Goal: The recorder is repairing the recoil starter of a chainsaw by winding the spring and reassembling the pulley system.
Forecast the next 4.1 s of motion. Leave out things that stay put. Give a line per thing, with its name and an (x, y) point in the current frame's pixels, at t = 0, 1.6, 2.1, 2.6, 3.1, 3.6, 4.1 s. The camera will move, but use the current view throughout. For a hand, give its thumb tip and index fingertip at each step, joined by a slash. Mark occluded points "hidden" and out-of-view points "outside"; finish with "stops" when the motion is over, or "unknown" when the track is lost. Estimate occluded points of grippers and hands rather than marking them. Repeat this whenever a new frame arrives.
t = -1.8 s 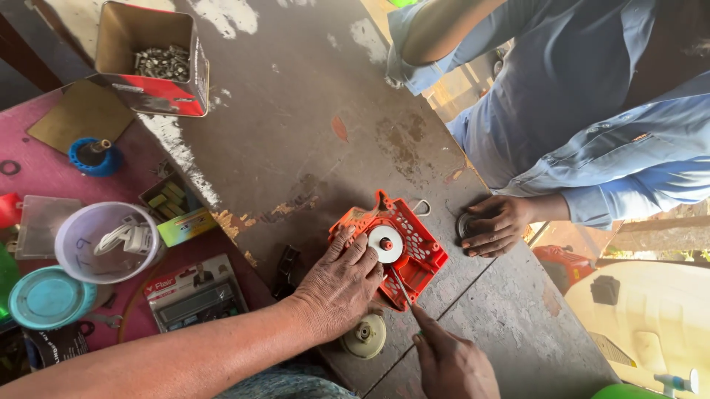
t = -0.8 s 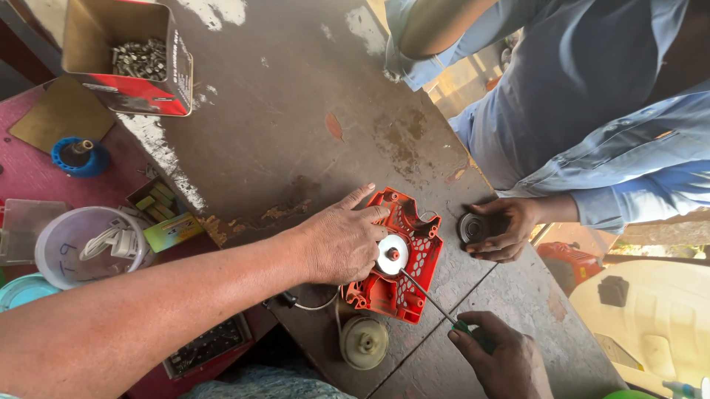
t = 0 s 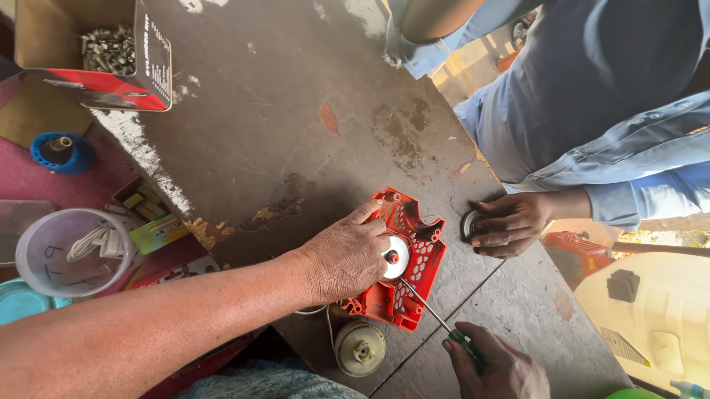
green-handled screwdriver: (446, 326) (422, 296) (446, 344) (473, 398) (464, 372) stops
flat silver washer: (393, 256) (391, 269) (401, 273) (396, 272) (405, 329) (415, 390) (415, 390)
large dark spiral spring: hidden (431, 251) (408, 301) stops
left hand: (372, 278)/(357, 276) (368, 278)/(358, 276) (372, 281)/(359, 279) (373, 276)/(363, 273) (363, 278)/(355, 273) (381, 274)/(375, 258) (363, 268)/(368, 261)
right hand: (445, 340)/(459, 322) (431, 340)/(432, 314) unknown

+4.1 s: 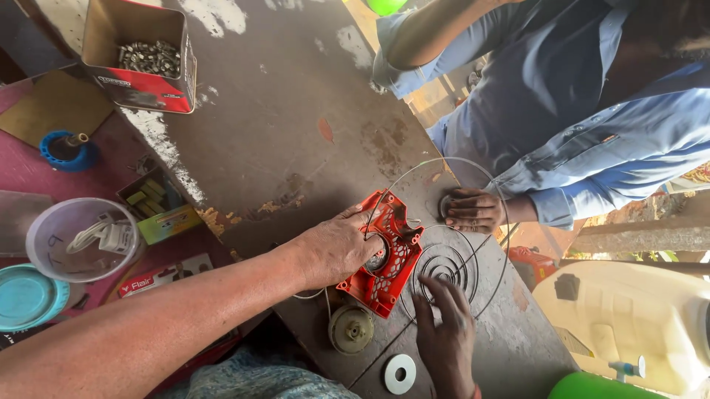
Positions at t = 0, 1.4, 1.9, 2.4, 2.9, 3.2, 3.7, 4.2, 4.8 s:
orange plastic starter housing: (383, 253) (377, 235) (381, 229) (376, 228) (357, 208) (335, 186) (324, 194) stops
round metal spring cup: (448, 207) (448, 207) (448, 207) (448, 207) (448, 201) (448, 198) (419, 279) (433, 322) (416, 347)
left hand: (357, 257)/(361, 251) (353, 186)/(339, 198) (411, 231)/(402, 232) (403, 282)/(395, 270) (380, 254)/(368, 211) (377, 223)/(342, 176) (414, 230)/(439, 249) (434, 282)/(448, 301) (421, 320)/(430, 329)
right hand: (417, 294)/(423, 275) (453, 224)/(452, 220) (531, 343)/(533, 332) (504, 284)/(526, 266) (453, 211)/(447, 176) (451, 210)/(451, 196) (423, 297)/(437, 266) (434, 345)/(441, 323) (429, 367)/(439, 344)

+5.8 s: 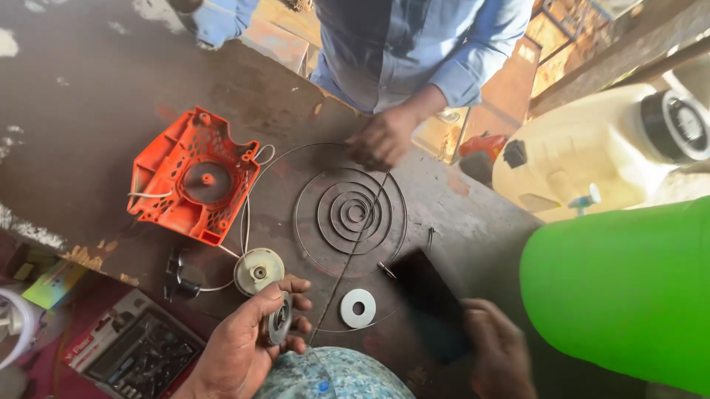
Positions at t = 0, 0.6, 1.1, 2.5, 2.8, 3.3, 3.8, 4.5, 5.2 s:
green-handled screwdriver: (387, 270) (420, 301) (416, 326) (414, 307) (421, 310) (411, 307) (406, 310) (395, 275) (419, 270)
round metal spring cup: (278, 317) (384, 279) (394, 268) (408, 250) (414, 255) (397, 250) (397, 251) (404, 227) (407, 266)
shiny coiled steel spring: (280, 317) (387, 279) (397, 268) (411, 250) (417, 255) (399, 250) (399, 251) (406, 226) hidden
black smartphone: (433, 305) (492, 338) stops
left hand: (280, 292)/(307, 288) (379, 243)/(405, 260) (389, 228)/(414, 246) (399, 215)/(426, 225) (409, 216)/(438, 239) (397, 210)/(423, 234) (402, 213)/(426, 240) (397, 193)/(427, 216) (422, 245)/(410, 262)
right hand: (476, 318)/(459, 312) (432, 337)/(444, 313) (428, 366)/(425, 327) (425, 334)/(416, 304) (426, 336)/(423, 309) (414, 332)/(414, 306) (409, 336)/(412, 309) (394, 295)/(392, 280) (417, 292)/(418, 267)

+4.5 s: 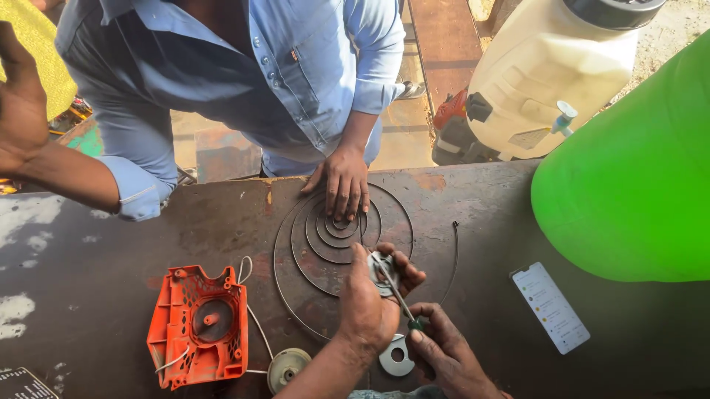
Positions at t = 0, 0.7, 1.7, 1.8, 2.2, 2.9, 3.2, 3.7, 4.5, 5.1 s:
green-handled screwdriver: (407, 313) (425, 296) (456, 269) (454, 271) (433, 308) stops
round metal spring cup: (382, 274) (414, 298) hidden hidden hidden (423, 265) (431, 261) (406, 276) (311, 323) (319, 319)
shiny coiled steel spring: (382, 274) hidden hidden hidden (388, 250) (426, 248) (434, 241) (425, 254) (473, 119) (448, 150)
left hand: (357, 249)/(396, 253) (414, 273)/(415, 291) (418, 329)/(424, 302) (404, 292)/(416, 286) (401, 280)/(414, 282) (419, 272)/(419, 286) (433, 274)/(408, 246) (424, 295)/(410, 251) (260, 302)/(315, 289) (287, 296)/(327, 286)
right hand: (413, 333)/(407, 317) (432, 321)/(423, 292) (412, 336)/(413, 280) (407, 328)/(414, 271) (405, 317)/(407, 269) (433, 276)/(425, 278) (446, 269)/(437, 274) (439, 277)/(430, 281) (479, 123)/(484, 130) (453, 180)/(447, 172)

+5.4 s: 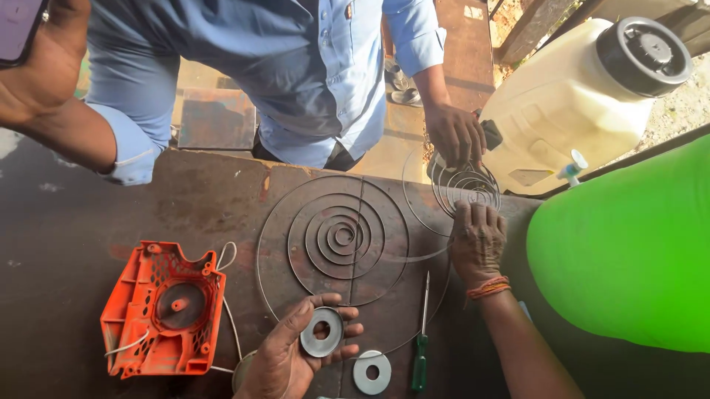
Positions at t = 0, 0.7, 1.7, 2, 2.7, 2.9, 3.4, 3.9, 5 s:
large dark spiral spring: (343, 236) (343, 236) (324, 264) (340, 341) (315, 280) (280, 255) (273, 258) (262, 251) (277, 233)
round metal spring cup: (322, 331) (322, 334) (310, 389) outside (251, 365) (275, 369) (261, 357) (186, 369) hidden
left hand: (303, 304)/(334, 299) (288, 304)/(330, 304) (251, 367)/(315, 338) (219, 398)/(286, 342) (247, 360)/(258, 323) (277, 373)/(290, 335) (251, 366)/(256, 350) (198, 369)/(182, 340) outside
right hand: (460, 220)/(458, 206) (450, 276)/(458, 276) (403, 380)/(396, 369) outside (371, 379)/(350, 372) (374, 378)/(348, 373) (289, 398)/(279, 347) (240, 369)/(204, 370) (304, 321)/(302, 317)

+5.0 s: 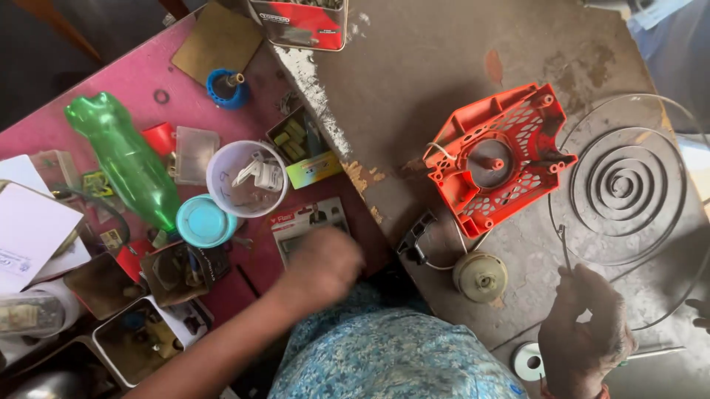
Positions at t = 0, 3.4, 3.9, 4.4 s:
large dark spiral spring: (619, 183) hidden (672, 211) (672, 211)

